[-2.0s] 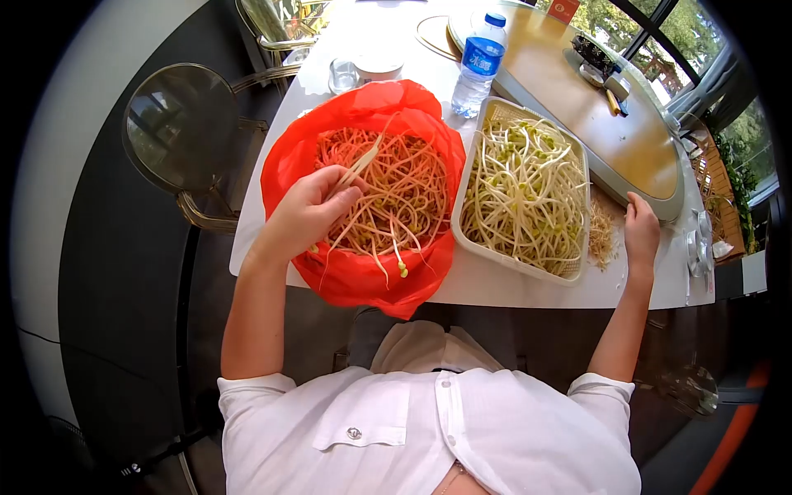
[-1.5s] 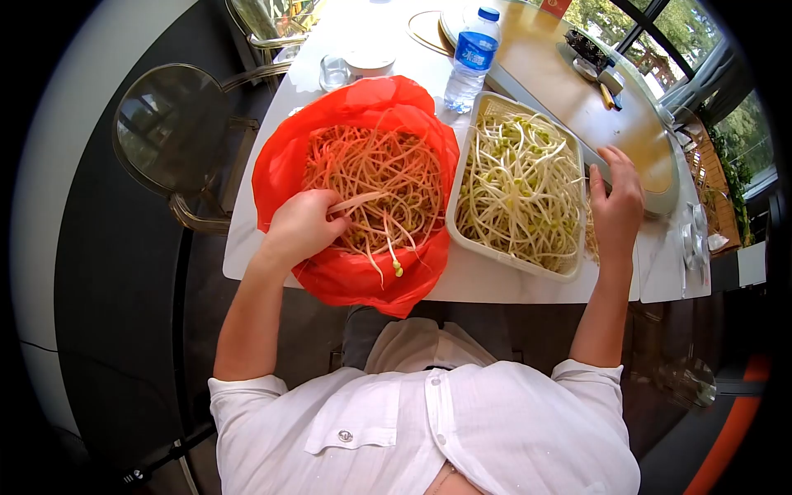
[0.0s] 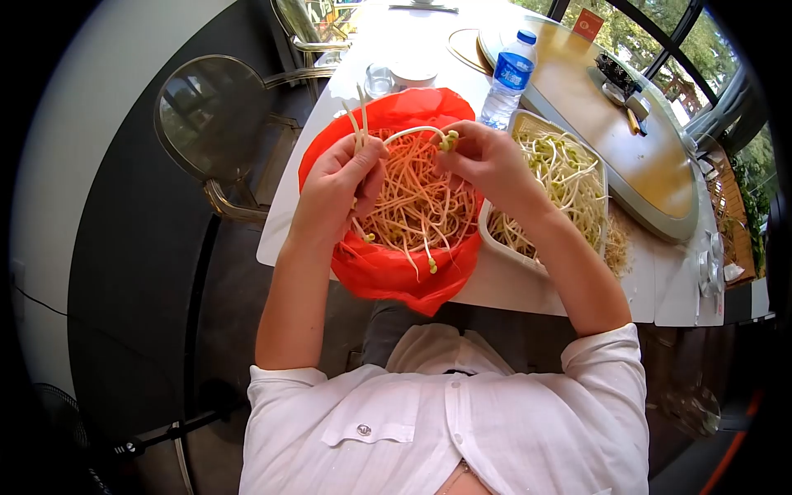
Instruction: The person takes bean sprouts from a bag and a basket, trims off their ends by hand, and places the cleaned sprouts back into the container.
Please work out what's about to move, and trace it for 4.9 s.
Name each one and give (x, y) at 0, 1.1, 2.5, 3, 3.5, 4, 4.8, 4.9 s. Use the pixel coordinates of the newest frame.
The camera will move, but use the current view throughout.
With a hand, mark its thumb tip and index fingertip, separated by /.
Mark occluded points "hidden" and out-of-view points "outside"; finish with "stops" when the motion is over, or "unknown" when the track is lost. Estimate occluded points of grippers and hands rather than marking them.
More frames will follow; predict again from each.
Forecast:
small bunch of bean sprouts: (369, 142) (567, 107) (625, 141) (648, 162) stops
left hand: (376, 140)/(382, 155) (577, 103)/(588, 120) (628, 135)/(635, 138) (648, 157)/(660, 162) (648, 155)/(659, 157) (648, 169)/(653, 168) (651, 166)/(659, 169) (645, 163)/(655, 164)
right hand: (439, 160)/(438, 141) (598, 182)/(583, 168) (668, 186)/(660, 185) (662, 208)/(658, 202) (661, 212)/(659, 213) (653, 192)/(646, 190) (668, 213)/(669, 213) (663, 222)/(668, 219)

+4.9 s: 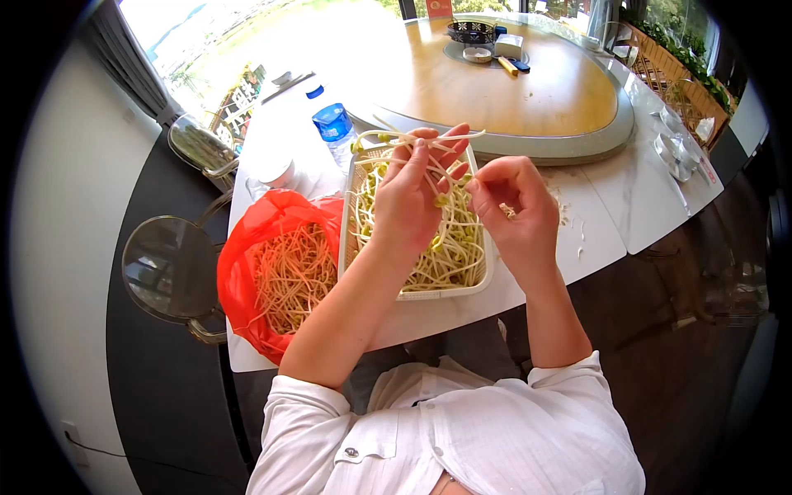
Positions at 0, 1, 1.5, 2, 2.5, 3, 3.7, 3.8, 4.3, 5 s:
small bunch of bean sprouts: (421, 141) (403, 145) (394, 141) (393, 142) hidden hidden hidden hidden hidden hidden
pile of trimmed sprout roots: (510, 210) (510, 210) (510, 210) (510, 210) (510, 210) (510, 210) (510, 210) (510, 210) (555, 200) (527, 209)
left hand: (420, 141)/(434, 131) (415, 142)/(430, 135) (397, 135)/(419, 137) (420, 155)/(409, 159) (417, 167)/(386, 147) (391, 179)/(380, 174) (297, 304)/(303, 292) (318, 299)/(325, 288) (398, 299)/(408, 290) (389, 309)/(396, 299)
right hand: (474, 186)/(480, 177) (430, 196)/(434, 184) (531, 182)/(534, 165) (535, 184)/(534, 172) (538, 180)/(539, 172) (548, 175)/(552, 167) (586, 228)/(593, 212) (559, 228)/(564, 207) (498, 240)/(492, 221) (530, 192)/(530, 189)

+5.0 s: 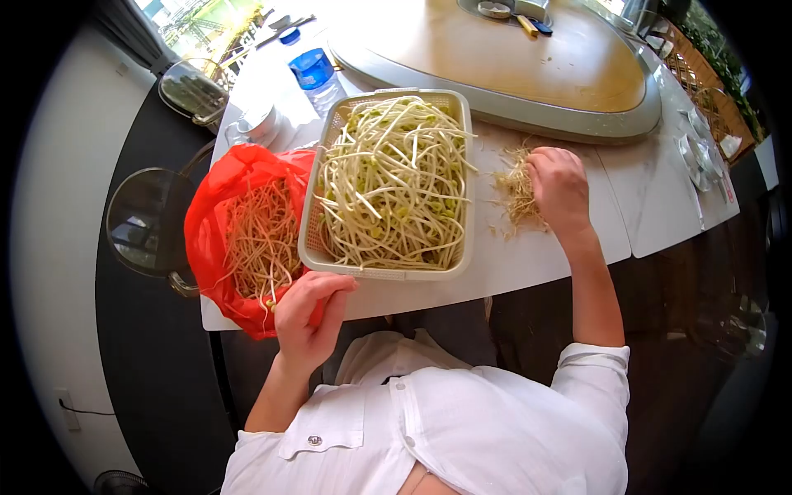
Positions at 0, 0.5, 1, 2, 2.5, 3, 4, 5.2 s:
small bunch of bean sprouts: hidden hidden hidden (209, 201) (180, 188) (293, 124) (404, 113) (388, 64)
left hand: (341, 291)/(347, 282) (286, 309)/(292, 304) (202, 289)/(198, 284) (211, 204)/(211, 205) (176, 183)/(186, 181) (286, 135)/(300, 134) (402, 127)/(391, 135) (395, 66)/(404, 78)
right hand: (532, 168)/(532, 163) (501, 154)/(489, 140) (518, 176)/(513, 136) (445, 82)/(440, 45) (424, 43)/(416, 16) (359, 92)/(344, 77) (407, 72)/(410, 100) (504, 62)/(496, 59)

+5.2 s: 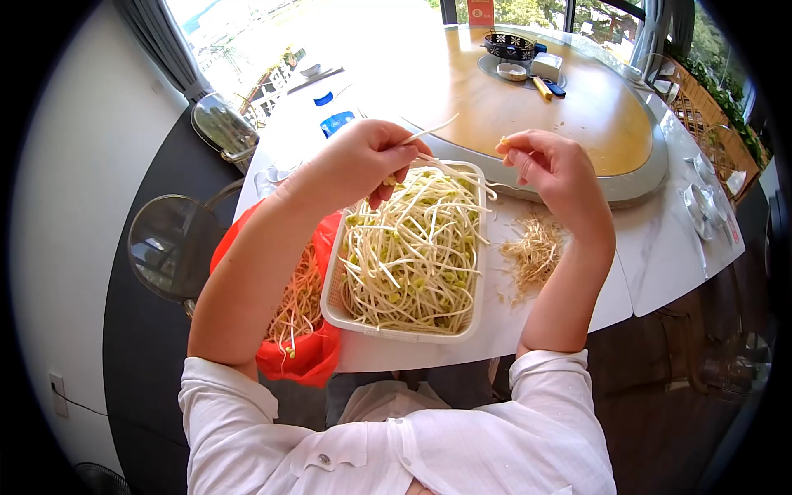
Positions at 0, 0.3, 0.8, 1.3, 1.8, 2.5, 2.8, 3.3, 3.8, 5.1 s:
small bunch of bean sprouts: (413, 151) (417, 146) (421, 152) (416, 161) (404, 181) (412, 188) (407, 183) (394, 185) hidden hidden
left hand: (419, 154)/(427, 164) (414, 136)/(425, 147) (427, 148)/(438, 155) (409, 162)/(425, 160) (402, 183)/(419, 176) (409, 190)/(422, 182) (406, 185)/(419, 177) (403, 205)/(396, 185) (273, 241)/(271, 229) (236, 285)/(247, 287)
right hand: (514, 150)/(508, 145) (495, 175)/(488, 170) (548, 158)/(548, 159) (534, 209)/(538, 188) (456, 211)/(449, 206) (427, 230)/(422, 219) (464, 232)/(460, 225) (540, 247)/(548, 251) (549, 257)/(560, 226) (543, 247)/(547, 235)

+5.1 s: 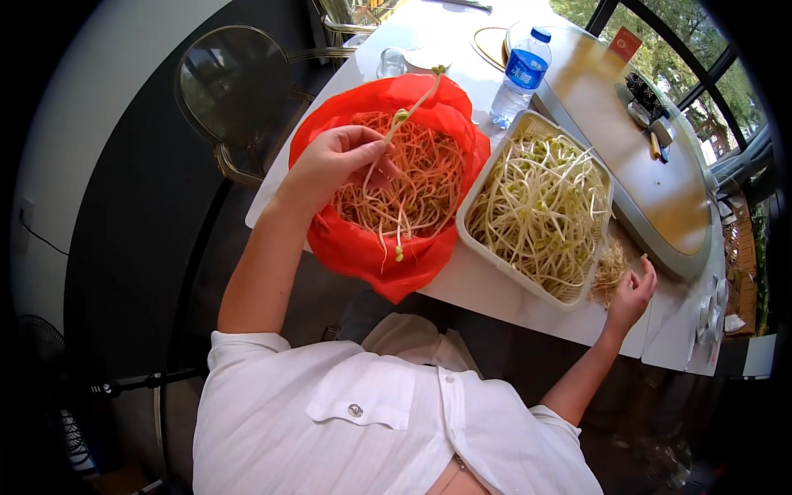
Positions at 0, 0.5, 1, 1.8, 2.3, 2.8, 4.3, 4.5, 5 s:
small bunch of bean sprouts: (394, 129) (593, 248) (608, 246) (592, 226) hidden hidden hidden hidden hidden
small bunch of bean sprouts: hidden hidden hidden hidden hidden hidden hidden (383, 153) (491, 128)
left hand: (383, 140)/(390, 150) (567, 256)/(570, 260) (563, 261)/(568, 268) (527, 265)/(526, 274) (489, 287)/(492, 297) (532, 303)/(536, 293) (397, 143)/(393, 134) (395, 141)/(392, 143) (508, 89)/(508, 96)
right hand: (630, 269)/(636, 262) (595, 237)/(579, 233) (607, 240)/(596, 236) (587, 211)/(587, 206) (502, 188)/(509, 196) (630, 220)/(626, 213) (614, 284)/(615, 275) (613, 287)/(613, 279) (596, 220)/(597, 209)

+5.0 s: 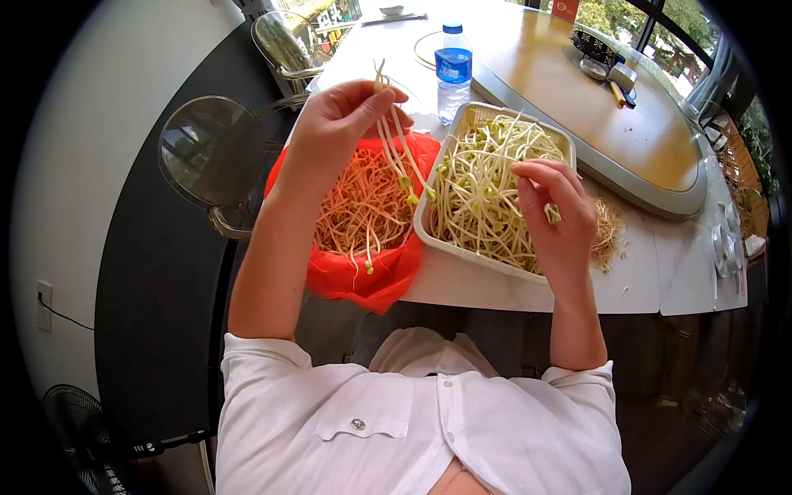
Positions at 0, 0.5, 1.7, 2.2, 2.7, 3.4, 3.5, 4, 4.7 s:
small bunch of bean sprouts: (392, 134) (425, 129) (553, 150) (543, 146) (554, 149) (552, 155) (545, 148) (464, 133) hidden
left hand: (391, 95)/(402, 100) (429, 75)/(451, 94) (562, 158)/(550, 174) (551, 157)/(542, 171) (563, 160)/(553, 175) (557, 166)/(540, 178) (552, 160)/(536, 173) (482, 116)/(488, 122) (447, 152)/(445, 144)
right hand: (527, 181)/(523, 170) (452, 145)/(440, 134) (595, 160)/(600, 152) (578, 154)/(582, 144) (572, 162)/(569, 163) (595, 164)/(594, 157) (617, 169)/(621, 161) (608, 210)/(617, 192) (596, 191)/(600, 175)

